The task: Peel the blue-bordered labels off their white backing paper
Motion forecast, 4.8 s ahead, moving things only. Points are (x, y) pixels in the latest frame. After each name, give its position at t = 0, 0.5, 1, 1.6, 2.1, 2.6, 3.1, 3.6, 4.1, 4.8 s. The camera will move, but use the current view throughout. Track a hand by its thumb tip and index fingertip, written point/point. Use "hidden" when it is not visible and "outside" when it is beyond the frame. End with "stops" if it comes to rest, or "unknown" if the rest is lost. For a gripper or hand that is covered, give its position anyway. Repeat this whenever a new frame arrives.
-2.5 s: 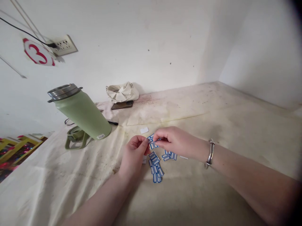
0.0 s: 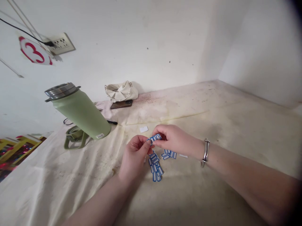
small stack of blue-bordered labels: (154, 138) (155, 139) (153, 139) (144, 135) (146, 135) (147, 136) (147, 136) (147, 136) (154, 142) (167, 160)
blue-bordered label piece: hidden hidden (152, 155) (152, 155) (152, 155) (152, 155) (152, 155) (154, 151) (159, 156) (170, 152)
left hand: (152, 140)/(150, 143) (154, 142)/(153, 143) (149, 140)/(149, 143) (142, 135)/(141, 138) (144, 136)/(143, 140) (145, 137)/(144, 141) (144, 136)/(144, 140) (146, 137)/(144, 141) (151, 143)/(151, 146) (168, 159)/(166, 159)
right hand: (154, 142)/(154, 139) (156, 142)/(157, 145) (156, 132)/(158, 137) (160, 137)/(159, 134) (166, 139)/(166, 137) (167, 133)/(168, 138) (156, 157)/(151, 148) (154, 153)/(156, 156) (162, 154)/(167, 162) (172, 157)/(179, 165)

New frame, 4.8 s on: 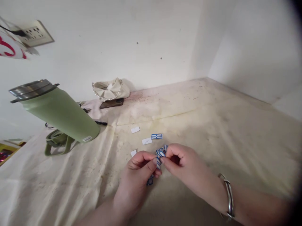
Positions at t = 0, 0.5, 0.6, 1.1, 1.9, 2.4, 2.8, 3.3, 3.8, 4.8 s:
small stack of blue-bordered labels: (158, 163) (159, 164) (159, 164) (159, 164) (160, 163) (160, 164) (162, 159) (155, 154) (145, 149) (148, 150)
left hand: (159, 161)/(157, 162) (158, 161)/(158, 163) (158, 160)/(158, 162) (159, 161)/(158, 162) (160, 159)/(156, 160) (159, 158)/(158, 160) (159, 162)/(161, 165) (159, 160)/(156, 162) (146, 149)/(144, 155) (148, 151)/(145, 157)
right hand: (163, 159)/(171, 166) (165, 161)/(171, 168) (165, 161)/(171, 168) (165, 161)/(170, 167) (164, 161)/(163, 163) (164, 160)/(164, 164) (164, 161)/(164, 165) (164, 162)/(163, 167) (170, 144)/(168, 146) (170, 155)/(165, 150)

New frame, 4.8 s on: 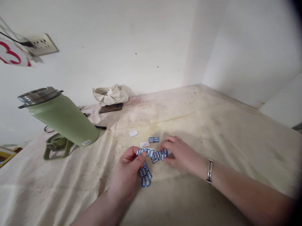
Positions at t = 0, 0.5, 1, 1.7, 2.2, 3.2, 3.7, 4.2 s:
small stack of blue-bordered labels: (146, 153) (146, 153) (146, 152) (146, 152) (147, 153) (152, 158) (153, 162) (155, 161)
blue-bordered label piece: (165, 152) (167, 148) (166, 148) (168, 146) (161, 155) (157, 159) stops
left hand: (145, 153)/(143, 159) (146, 152)/(144, 158) (145, 152)/(143, 158) (146, 152)/(143, 157) (147, 153)/(145, 158) (153, 158)/(153, 163) (152, 158)/(154, 167) (157, 162)/(156, 167)
right hand: (166, 158)/(162, 153) (168, 151)/(170, 151) (163, 149)/(160, 147) (168, 150)/(159, 147) (160, 159)/(159, 154) (158, 164)/(164, 168) (158, 165)/(164, 166) (159, 165)/(163, 165)

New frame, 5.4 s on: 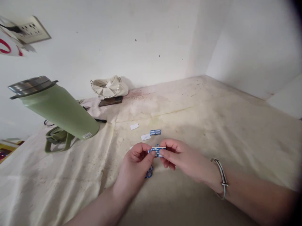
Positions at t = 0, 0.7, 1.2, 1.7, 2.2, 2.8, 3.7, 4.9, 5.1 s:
small stack of blue-bordered labels: (155, 149) (147, 143) (147, 143) (146, 144) (146, 144) (142, 141) (155, 128) (160, 149) (160, 149)
white-backed label piece: hidden (172, 150) (172, 150) (172, 150) (172, 153) (175, 138) (182, 129) (169, 151) (167, 150)
left hand: (155, 152)/(153, 154) (146, 143)/(144, 146) (145, 142)/(144, 147) (145, 142)/(144, 148) (145, 142)/(143, 148) (139, 140)/(137, 143) (153, 130)/(151, 133) (162, 151)/(161, 155) (162, 150)/(160, 153)
right hand: (158, 151)/(160, 158) (174, 151)/(171, 145) (175, 162)/(170, 149) (182, 151)/(169, 149) (178, 161)/(168, 150) (177, 141)/(169, 140) (182, 121)/(175, 124) (170, 145)/(166, 146) (168, 152)/(165, 147)

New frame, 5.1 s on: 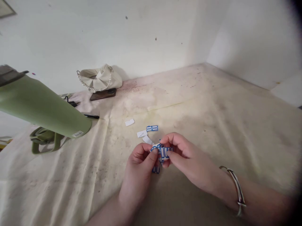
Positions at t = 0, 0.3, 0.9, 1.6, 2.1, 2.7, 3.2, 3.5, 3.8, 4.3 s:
small stack of blue-bordered labels: (156, 148) (158, 149) (163, 148) (161, 147) (140, 137) (146, 140) (150, 143) (155, 148) (159, 151) (162, 152)
blue-bordered label piece: (162, 146) (162, 146) (162, 146) (162, 146) (162, 146) (169, 141) (165, 146) (161, 147) (167, 151) (168, 152)
left hand: (158, 150)/(157, 153) (160, 153)/(158, 155) (158, 152)/(163, 156) (158, 151)/(158, 154) (139, 140)/(138, 143) (145, 142)/(144, 145) (150, 145)/(149, 148) (157, 148)/(155, 151) (163, 153)/(161, 155) (165, 155)/(162, 159)
right hand: (166, 152)/(162, 147) (166, 152)/(164, 148) (166, 150)/(165, 149) (164, 153)/(163, 153) (169, 140)/(166, 137) (172, 144)/(169, 141) (169, 146)/(166, 147) (169, 154)/(167, 160) (167, 154)/(165, 155) (166, 156)/(163, 154)

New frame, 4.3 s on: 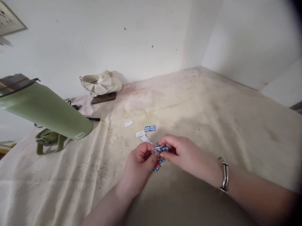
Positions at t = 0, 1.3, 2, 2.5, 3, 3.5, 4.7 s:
small stack of blue-bordered labels: (158, 149) (142, 137) (149, 142) (157, 151) (163, 157) (151, 152) (151, 147)
blue-bordered label piece: hidden (164, 141) (161, 144) (162, 150) hidden hidden hidden
left hand: (160, 152)/(158, 155) (141, 139)/(139, 142) (148, 143)/(148, 145) (160, 152)/(159, 156) (161, 162)/(164, 163) (151, 154)/(154, 155) (152, 148)/(152, 148)
right hand: (162, 153)/(159, 151) (165, 143)/(160, 137) (164, 144)/(167, 149) (161, 155)/(157, 142) (164, 161)/(163, 160) (164, 161)/(158, 146) (160, 149)/(159, 147)

